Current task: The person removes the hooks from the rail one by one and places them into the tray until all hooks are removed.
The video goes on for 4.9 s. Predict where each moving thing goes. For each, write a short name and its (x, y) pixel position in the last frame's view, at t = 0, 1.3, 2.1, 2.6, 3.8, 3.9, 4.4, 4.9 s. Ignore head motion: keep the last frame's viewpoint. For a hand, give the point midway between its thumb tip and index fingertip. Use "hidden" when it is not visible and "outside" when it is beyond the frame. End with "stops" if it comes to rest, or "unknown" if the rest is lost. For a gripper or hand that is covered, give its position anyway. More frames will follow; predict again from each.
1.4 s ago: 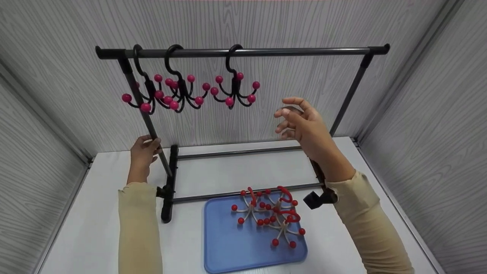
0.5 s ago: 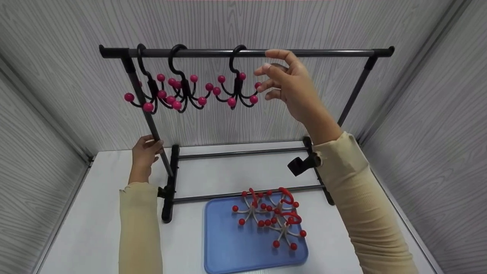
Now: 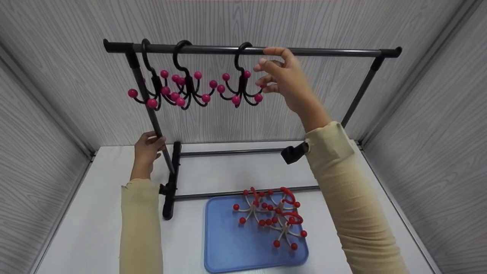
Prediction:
black hook with pink balls: (242, 84) (240, 84) (245, 84) (246, 81) (273, 88) (274, 95) (264, 140) (265, 179)
right hand: (258, 54) (235, 65) (240, 65) (243, 60) (270, 67) (271, 75) (262, 122) (265, 164)

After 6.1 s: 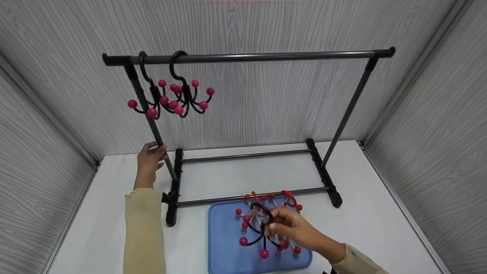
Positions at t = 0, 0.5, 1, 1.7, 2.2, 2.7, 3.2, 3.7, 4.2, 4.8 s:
black hook with pink balls: (263, 228) (259, 238) (260, 236) (262, 234) (262, 234) (262, 238) stops
right hand: (266, 219) (260, 227) (259, 227) (263, 225) (263, 225) (263, 228) (264, 225) (266, 215) (268, 202) (289, 177)

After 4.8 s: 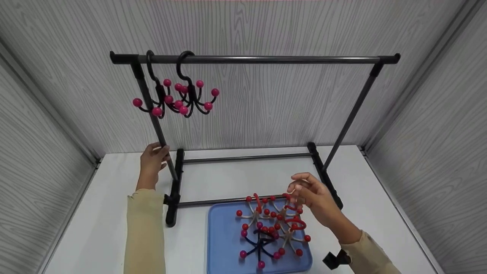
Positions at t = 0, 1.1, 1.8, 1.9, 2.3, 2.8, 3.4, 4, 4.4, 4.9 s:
left hand: (164, 141) (164, 142) (164, 142) (163, 142) (163, 142) (164, 143) (161, 146) (143, 133) (130, 122) (131, 91)
right hand: (291, 180) (343, 133) (356, 117) (354, 116) (349, 119) (348, 115) stops

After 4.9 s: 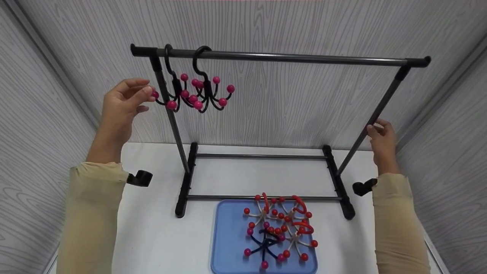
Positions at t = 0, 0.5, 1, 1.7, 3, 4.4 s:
black hook with pink balls: (177, 88) (177, 88) (176, 88) (179, 89) (165, 116) (223, 205)
left hand: (148, 84) (169, 69) (172, 69) (176, 68) (152, 96) (218, 196)

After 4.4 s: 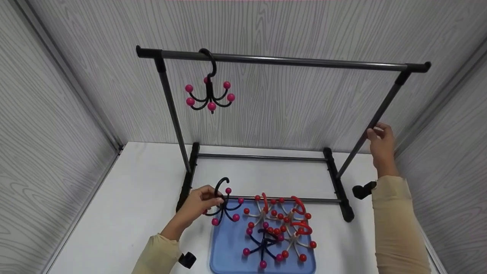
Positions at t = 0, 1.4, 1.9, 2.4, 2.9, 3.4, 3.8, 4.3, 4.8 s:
black hook with pink balls: (223, 205) (232, 210) (232, 212) (230, 213) stops
left hand: (218, 195) (230, 201) (228, 204) (222, 205) (198, 190) (185, 163) (193, 140) (197, 94) (206, 78)

